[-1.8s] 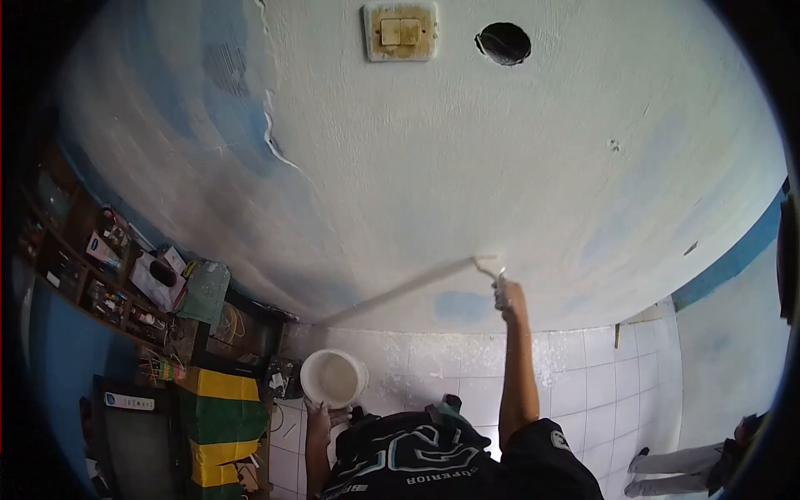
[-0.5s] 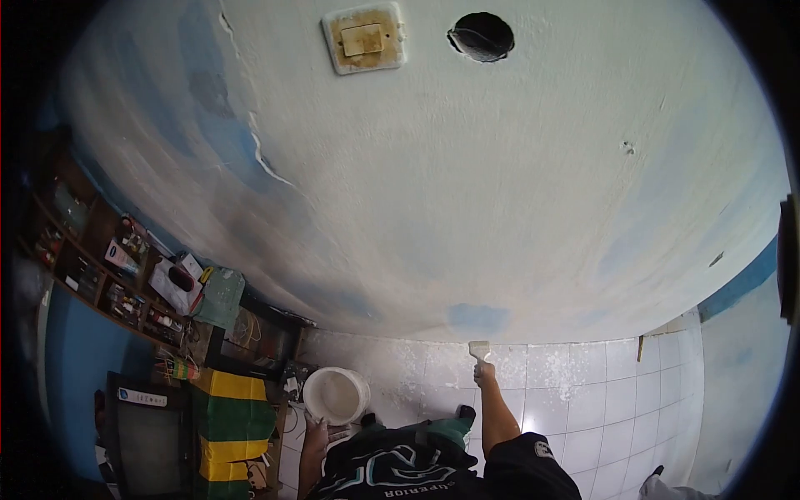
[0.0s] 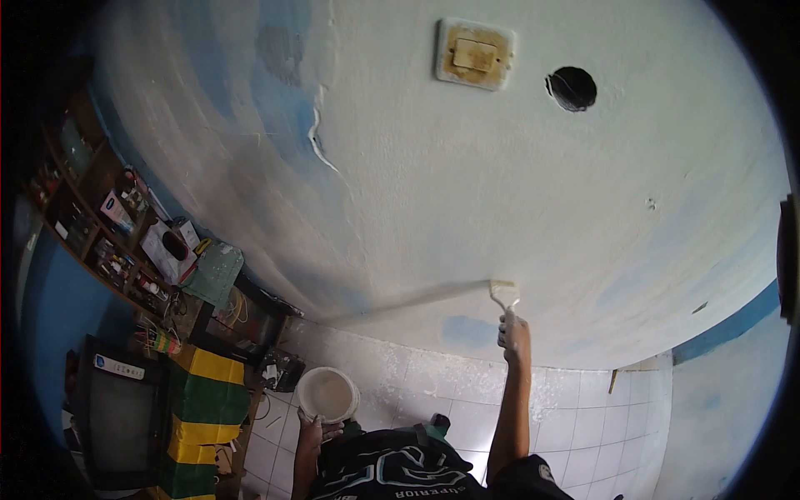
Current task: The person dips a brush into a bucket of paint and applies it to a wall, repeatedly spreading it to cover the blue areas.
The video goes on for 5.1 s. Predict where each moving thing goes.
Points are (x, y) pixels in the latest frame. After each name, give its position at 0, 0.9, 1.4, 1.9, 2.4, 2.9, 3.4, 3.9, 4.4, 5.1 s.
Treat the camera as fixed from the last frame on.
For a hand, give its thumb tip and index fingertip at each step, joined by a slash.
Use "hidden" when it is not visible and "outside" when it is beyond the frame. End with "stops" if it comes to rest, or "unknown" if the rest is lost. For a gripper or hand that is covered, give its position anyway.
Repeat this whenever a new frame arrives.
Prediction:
wide white paintbrush: (506, 300) (507, 272) (462, 342) (528, 204) (466, 287) (463, 287) (444, 255) (446, 324) (459, 236) (420, 324)
small white paint bucket: (328, 395) (323, 377) (326, 374) (327, 374) (324, 379) (341, 392) (338, 393) (324, 406) (325, 387) (316, 394)
left hand: (321, 416)/(309, 404) (313, 398)/(302, 388) (317, 397)/(306, 385) (318, 394)/(307, 382) (319, 401)/(305, 389) (333, 413)/(318, 397) (328, 413)/(314, 399) (319, 428)/(305, 415) (316, 407)/(306, 394) (312, 416)/(299, 404)
right hand: (511, 307)/(501, 320) (501, 289)/(490, 298) (460, 351)/(456, 360) (530, 234)/(512, 238) (458, 307)/(453, 314) (465, 311)/(457, 321) (433, 282)/(430, 285) (440, 328)/(436, 337) (458, 261)/(445, 274) (413, 340)/(410, 347)

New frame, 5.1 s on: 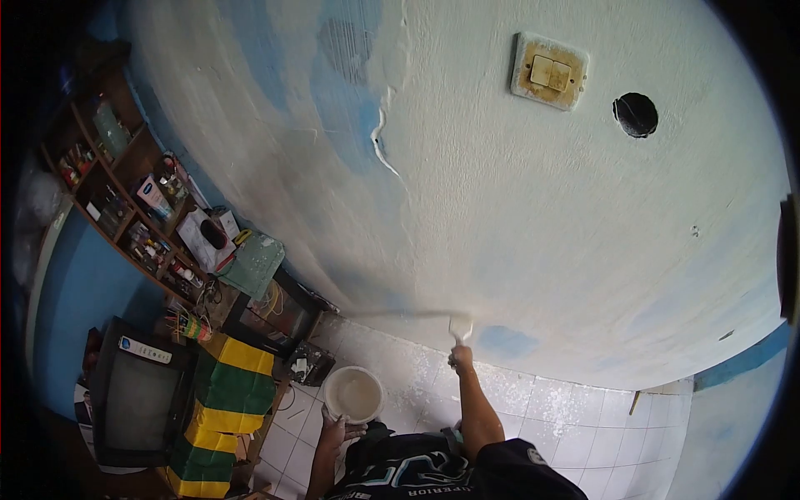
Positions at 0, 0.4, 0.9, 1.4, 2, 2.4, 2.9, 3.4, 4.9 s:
wide white paintbrush: (460, 331) (488, 363) (539, 342) (578, 253) (512, 353) (667, 260) (546, 363) (693, 289) (543, 372)
small white paint bucket: (352, 395) (357, 394) (369, 392) (371, 395) (367, 391) (372, 391) (422, 395) (457, 399) (446, 423)
left hand: (346, 416)/(334, 404) (349, 414)/(339, 402) (356, 411)/(347, 398) (359, 413)/(348, 400) (353, 412)/(338, 395) (359, 412)/(346, 395) (412, 417)/(396, 402) (448, 420)/(434, 406) (438, 446)/(421, 434)
right hand: (452, 347)/(448, 354) (491, 378)/(483, 390) (528, 362)/(528, 361) (573, 277)/(557, 283) (510, 364)/(504, 375) (662, 284)/(647, 296) (544, 372)/(537, 382) (688, 311)/(677, 323) (535, 380)/(534, 387)

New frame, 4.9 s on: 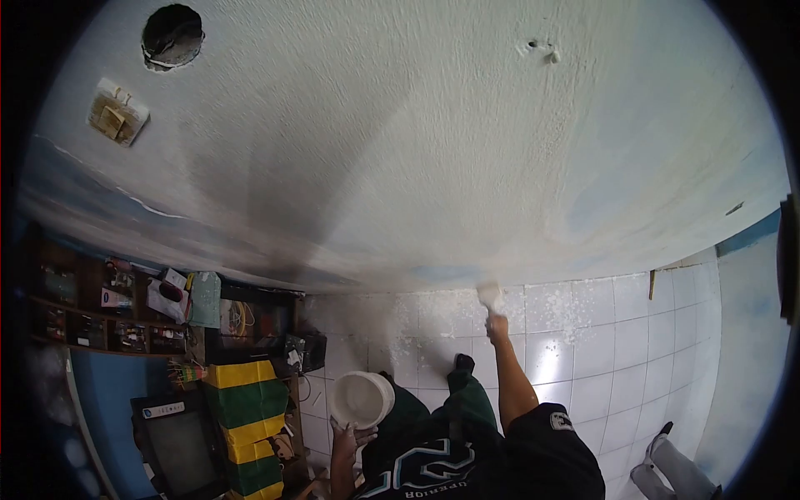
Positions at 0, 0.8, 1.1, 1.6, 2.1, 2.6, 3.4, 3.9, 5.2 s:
wide white paintbrush: (492, 301) (476, 242) (462, 226) (465, 281) (419, 266) (400, 213) (414, 275) (251, 241) (236, 229)
small white paint bucket: (361, 399) (365, 386) (356, 389) (342, 399) (313, 391) (312, 400) (307, 408) (307, 402) (305, 402)
left hand: (354, 424)/(340, 414) (355, 409)/(346, 398) (348, 413)/(338, 401) (335, 423)/(325, 413) (306, 413)/(298, 401) (305, 420)/(298, 410) (303, 428)/(292, 416) (299, 422)/(295, 413) (298, 421)/(290, 412)
right hand: (486, 312)/(486, 321) (489, 287)/(476, 310) (461, 251)/(455, 266) (465, 299)/(465, 306) (427, 283)/(424, 298) (399, 244)/(393, 257) (418, 287)/(416, 301) (274, 295)/(283, 312) (255, 281)/(261, 282)

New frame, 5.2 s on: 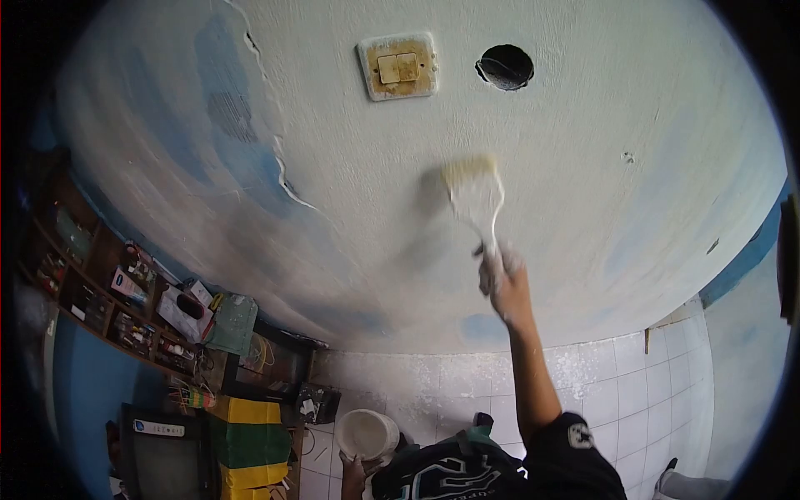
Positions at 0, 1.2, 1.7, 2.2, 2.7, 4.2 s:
wide white paintbrush: (479, 210) (448, 349) (384, 174) (438, 315) (411, 297) (417, 389)
small white paint bucket: (366, 435) hidden (326, 437) (317, 442) (308, 446) (328, 425)
right hand: (490, 249)/(479, 257) (451, 365)/(450, 373) (390, 211)/(385, 226) (434, 332)/(431, 338) (417, 323)/(419, 330) (423, 407)/(421, 415)

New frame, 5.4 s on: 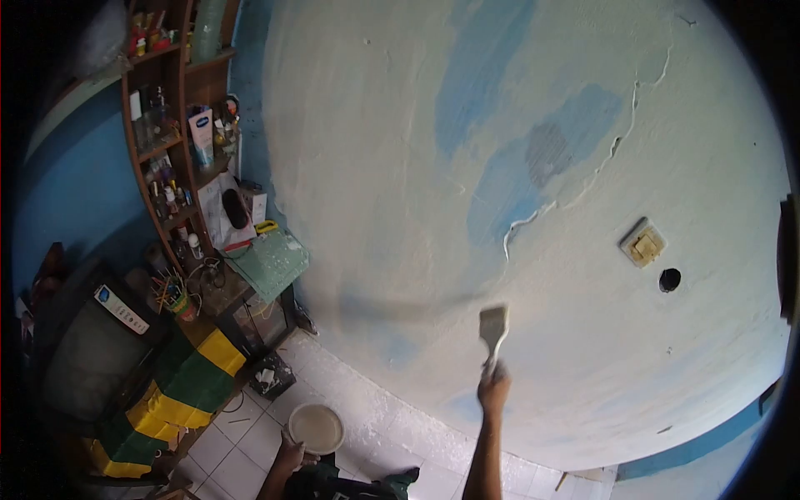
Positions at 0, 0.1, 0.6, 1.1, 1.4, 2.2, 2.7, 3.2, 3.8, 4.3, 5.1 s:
wide white paintbrush: (494, 335) (513, 302) (517, 267) (482, 359) (506, 345) (437, 398) (422, 411) (375, 422) (375, 424) (436, 424) (575, 290)
small white paint bucket: (315, 429) (317, 427) (316, 427) (300, 427) (322, 416) (326, 417) (358, 411) (359, 416) (352, 420) (351, 412) (326, 421)
left hand: (303, 444)/(292, 427) (305, 441)/(294, 424) (303, 440)/(293, 426) (291, 443)/(277, 426) (307, 431)/(294, 412) (315, 433)/(304, 415) (343, 429)/(328, 408) (345, 437)/(329, 413) (342, 438)/(321, 418) (337, 429)/(320, 410) (314, 438)/(300, 417)
right hand: (490, 364)/(488, 369) (519, 335)/(518, 331) (530, 303)/(530, 299) (490, 377)/(493, 378) (514, 372)/(523, 350) (446, 413)/(452, 404) (436, 432)/(437, 425) (387, 435)/(391, 433) (391, 438)/(395, 429) (440, 446)/(433, 437) (558, 321)/(557, 315)

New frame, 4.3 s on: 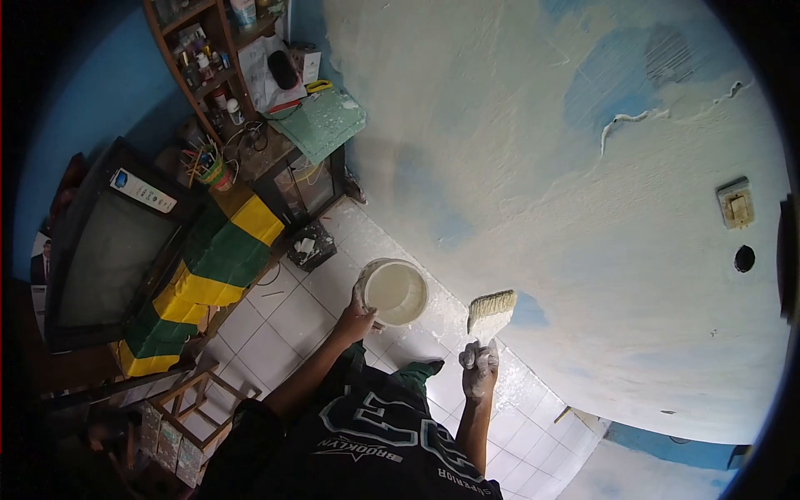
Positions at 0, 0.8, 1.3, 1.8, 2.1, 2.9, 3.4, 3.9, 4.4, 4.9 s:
wide white paintbrush: (488, 325) (678, 217) (633, 191) (490, 266) (585, 211) (522, 234) (580, 188) (621, 161) (511, 230) (703, 103)
small white paint bucket: (392, 292) (364, 300) (357, 302) (356, 301) (354, 301) (345, 305) stops
left hand: (374, 311)/(359, 287) (347, 320)/(335, 293) (343, 320)/(328, 296) (342, 317)/(326, 293) (341, 318)/(326, 294) (332, 323)/(317, 299) stops
right hand: (487, 352)/(481, 340) (655, 245)/(653, 237) (613, 216)/(607, 206) (486, 261)/(482, 269) (585, 230)/(576, 235) (509, 245)/(499, 253) (592, 202)/(592, 212) (592, 186)/(582, 191) (512, 243)/(503, 253) (694, 126)/(675, 127)

